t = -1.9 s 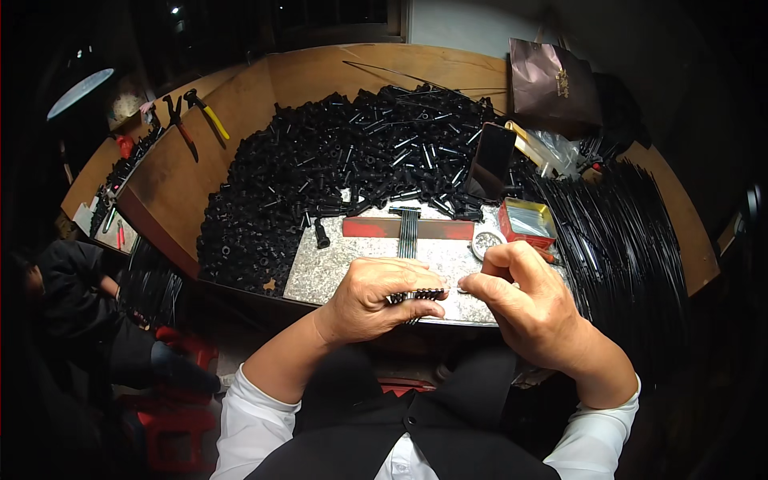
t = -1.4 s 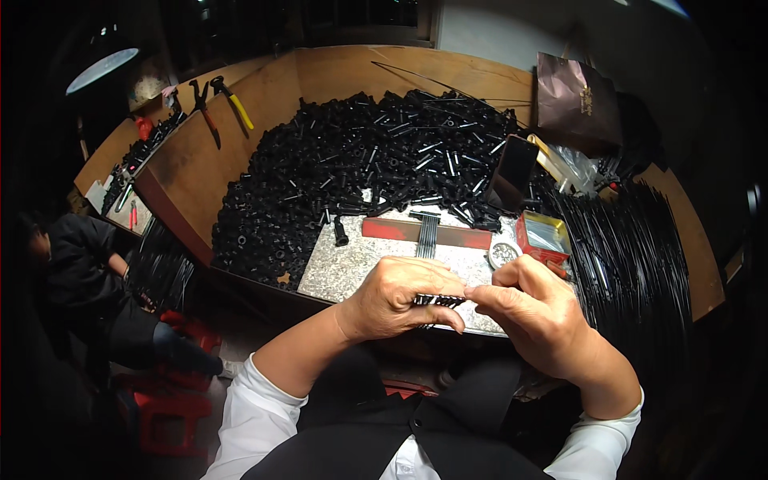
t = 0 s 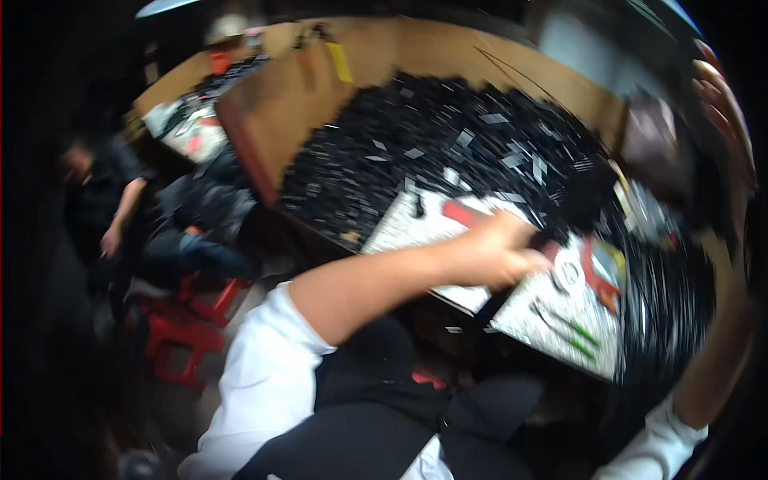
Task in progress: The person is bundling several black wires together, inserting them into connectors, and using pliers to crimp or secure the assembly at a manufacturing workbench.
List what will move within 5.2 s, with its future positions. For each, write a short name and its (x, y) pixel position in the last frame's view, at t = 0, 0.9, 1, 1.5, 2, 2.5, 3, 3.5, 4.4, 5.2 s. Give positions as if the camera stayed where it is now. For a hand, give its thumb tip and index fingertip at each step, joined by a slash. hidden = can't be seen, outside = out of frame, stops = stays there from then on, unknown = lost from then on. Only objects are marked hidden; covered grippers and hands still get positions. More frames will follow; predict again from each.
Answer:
bundle of thin black rods: (510, 288) (480, 299) (510, 298) (582, 279) (515, 303) (496, 323) (566, 317) (500, 328) (484, 339) (474, 335)
left hand: (569, 254)/(564, 243) (437, 287)/(457, 295) (467, 326)/(481, 331) (420, 338)/(431, 329) (454, 293)/(462, 276) (555, 277)/(564, 259) (570, 338)/(585, 323) (494, 290)/(479, 243) (489, 299)/(493, 287) (479, 293)/(482, 281)
right hand: (702, 146)/(693, 128) (516, 285)/(487, 286) (546, 278)/(520, 287) (574, 262)/(561, 281) (469, 332)/(470, 340) (473, 335)/(494, 339) (473, 329)/(477, 327) (494, 326)/(492, 318) (477, 323)/(471, 316) (476, 313)/(471, 320)

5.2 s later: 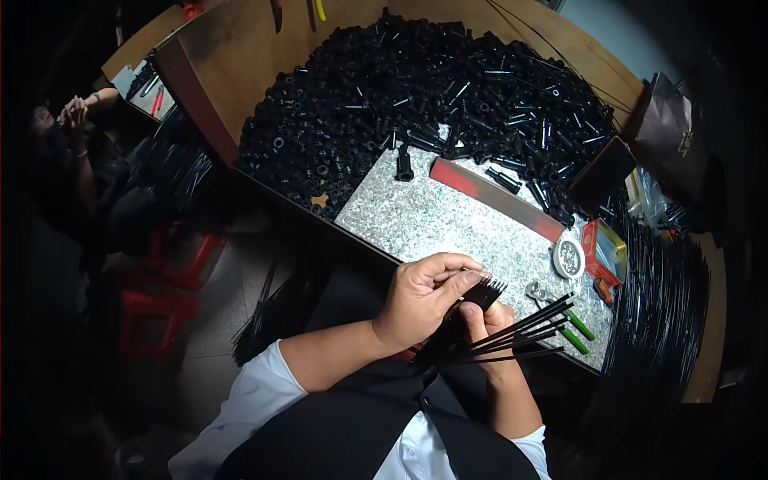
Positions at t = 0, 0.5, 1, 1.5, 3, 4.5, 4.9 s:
small black plastic connector: hidden hidden (405, 151) (450, 245) (470, 250) (467, 266) (460, 258)
thin silver tie wire: (485, 277) (483, 275) (482, 273) (481, 271) (476, 270) (461, 277) (462, 271)
left hand: (471, 279)/(475, 263) (383, 143)/(376, 131) (405, 154)/(405, 136) (445, 242)/(457, 221) (461, 248)/(477, 228) (458, 286)/(469, 265) (452, 273)/(460, 264)
right hand: (465, 299)/(458, 305) (462, 296)/(455, 307) (458, 299)/(455, 306) (465, 288)/(454, 302) (462, 288)/(451, 302) (452, 303)/(448, 298) (446, 298)/(449, 301)

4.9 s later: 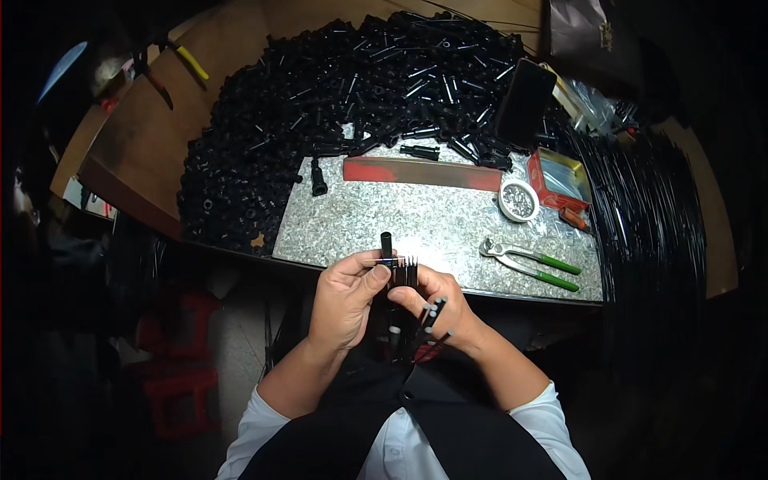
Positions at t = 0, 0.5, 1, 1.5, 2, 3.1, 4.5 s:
small black plastic connector: (386, 250) (380, 245) (381, 247) (381, 250) (393, 246) (413, 242) (401, 248)
long black plastic sleeve connector: (420, 151) (420, 151) (420, 151) (420, 151) (420, 151) (402, 188) (390, 218)
left hand: (381, 267)/(391, 254) (369, 257)/(392, 249) (367, 257)/(393, 248) (367, 260)/(393, 249) (382, 258)/(407, 248) (395, 254)/(426, 237) (388, 250)/(421, 247)
right hand: (390, 291)/(398, 292) (392, 285)/(388, 288) (391, 286)/(388, 289) (393, 281)/(392, 296) (404, 282)/(403, 286) (420, 179)/(411, 143) (399, 245)/(408, 175)

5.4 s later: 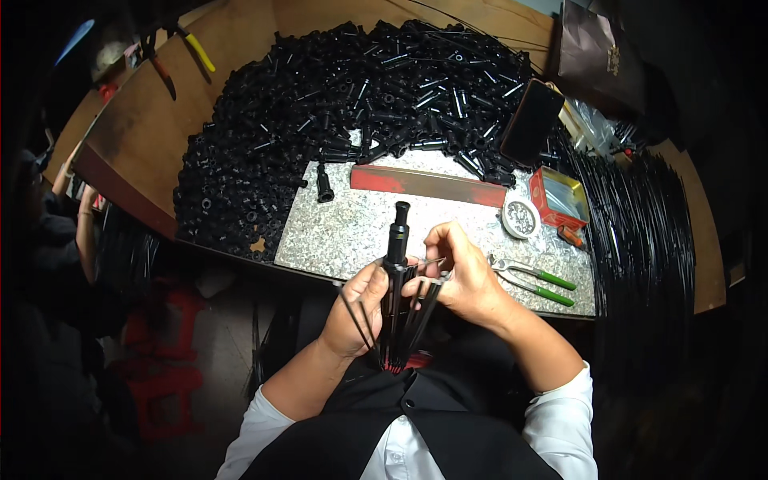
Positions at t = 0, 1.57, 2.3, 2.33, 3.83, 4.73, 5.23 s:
bundle of thin black rods: (395, 322) (388, 309) (374, 304) (373, 303) (266, 279) (261, 273) (260, 270)
long black plastic sleeve connector: (398, 234) (371, 232) (352, 231) (350, 228) (271, 240) (248, 253) (248, 252)
thin silver tie wire: (422, 264) (396, 265) (386, 257) (386, 255) (302, 265) (285, 268) (288, 269)
left hand: (384, 269)/(414, 261) (378, 276)/(399, 249) (363, 271)/(390, 244) (359, 269)/(387, 241) (287, 274)/(286, 253) (288, 270)/(267, 249) (292, 269)/(272, 251)
right hand: (405, 288)/(429, 248) (394, 283)/(399, 302) (378, 282)/(386, 295) (374, 280)/(384, 294) (303, 283)/(322, 287) (295, 287)/(303, 287) (296, 283)/(301, 280)

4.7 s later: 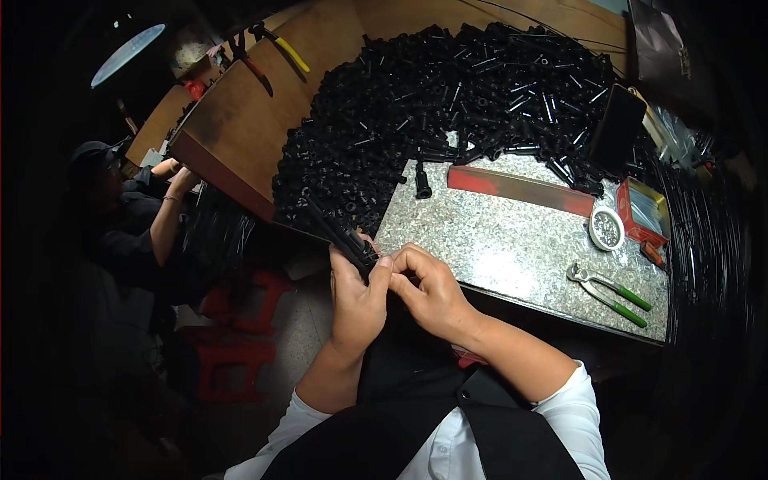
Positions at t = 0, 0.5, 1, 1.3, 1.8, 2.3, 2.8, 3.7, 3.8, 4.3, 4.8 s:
bundle of thin black rods: (358, 258) (357, 255) (353, 254) (354, 255) (349, 254) (349, 256) (348, 260) (352, 275) (352, 280) (384, 280) (415, 296)
long black plastic sleeve connector: (347, 239) (347, 238) (344, 237) (345, 239) (343, 242) (345, 246) (343, 249) (362, 259) (364, 260) (376, 266) (409, 278)
green-handled pliers: (608, 293) (608, 293) (608, 293) (608, 293) (608, 293) (608, 293) (608, 293) (608, 293) (596, 281) (602, 282) (540, 279)
thin silver tie wire: (380, 256) (383, 257) (382, 258) (383, 259) (383, 263) (385, 268) (382, 266) (341, 241) (359, 243) (413, 275) (449, 292)
left hand: (383, 257)/(365, 236) (388, 257)/(370, 238) (384, 260)/(369, 240) (388, 262)/(371, 241) (383, 267)/(365, 242) (389, 271)/(369, 247) (385, 271)/(365, 253) (351, 242)/(354, 229) (364, 246)/(368, 243) (432, 279)/(416, 279) (460, 341)/(437, 273)
right hand: (388, 274)/(396, 275) (390, 270)/(394, 269) (389, 271)/(392, 271) (390, 272)/(397, 270) (385, 275)/(392, 276) (388, 278)/(392, 277) (382, 281)/(392, 281) (552, 284)/(569, 271) (593, 283)/(608, 273) (612, 303)/(624, 298) (561, 283)/(583, 275)

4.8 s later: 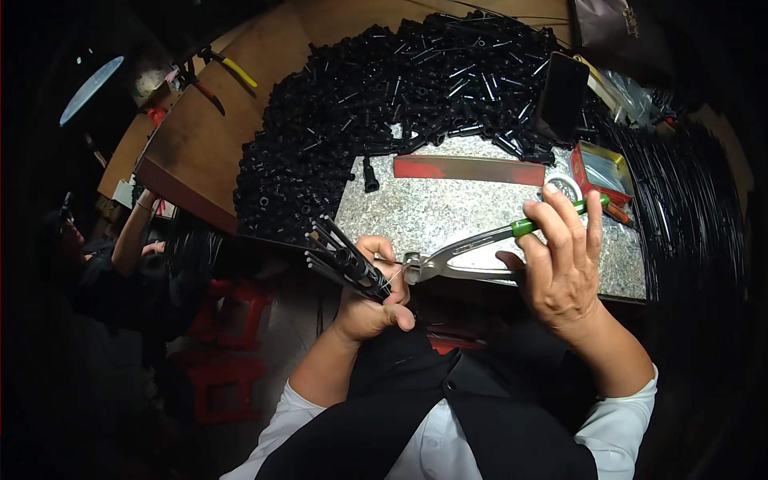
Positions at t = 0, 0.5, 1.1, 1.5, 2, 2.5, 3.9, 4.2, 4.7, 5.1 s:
bundle of thin black rods: (364, 282) (367, 270) (372, 271) (384, 278) (381, 272) (377, 257) (317, 265) (315, 268) (313, 266) (314, 276)
long black plastic sleeve connector: (355, 265) (364, 256) (374, 252) (391, 259) (383, 249) (380, 235) (317, 251) (317, 255) (312, 252) (305, 266)
green-handled pliers: (486, 250) (465, 281) (448, 305) (461, 324) (469, 307) (467, 264) (398, 244) (404, 251) (400, 267) (401, 274)
thin silver tie wire: (396, 275) (392, 274) (398, 274) (406, 283) (406, 274) (395, 261) (338, 257) (341, 262) (335, 261) hidden
left hand: (412, 320)/(385, 259) (424, 301)/(392, 253) (422, 306)/(408, 269) (428, 319)/(417, 282) (416, 312)/(418, 268) (421, 288)/(413, 253) (352, 270)/(343, 236) (353, 278)/(344, 233) (345, 275)/(337, 246) (357, 309)/(346, 246)
right hand: (509, 250)/(529, 239) (504, 294)/(511, 284) (467, 335)/(468, 301) (473, 347)/(476, 355) (482, 349)/(484, 333) (510, 289)/(486, 231) (427, 263)/(414, 222) (434, 267)/(420, 231) (420, 278)/(409, 262) (441, 299)/(426, 249)

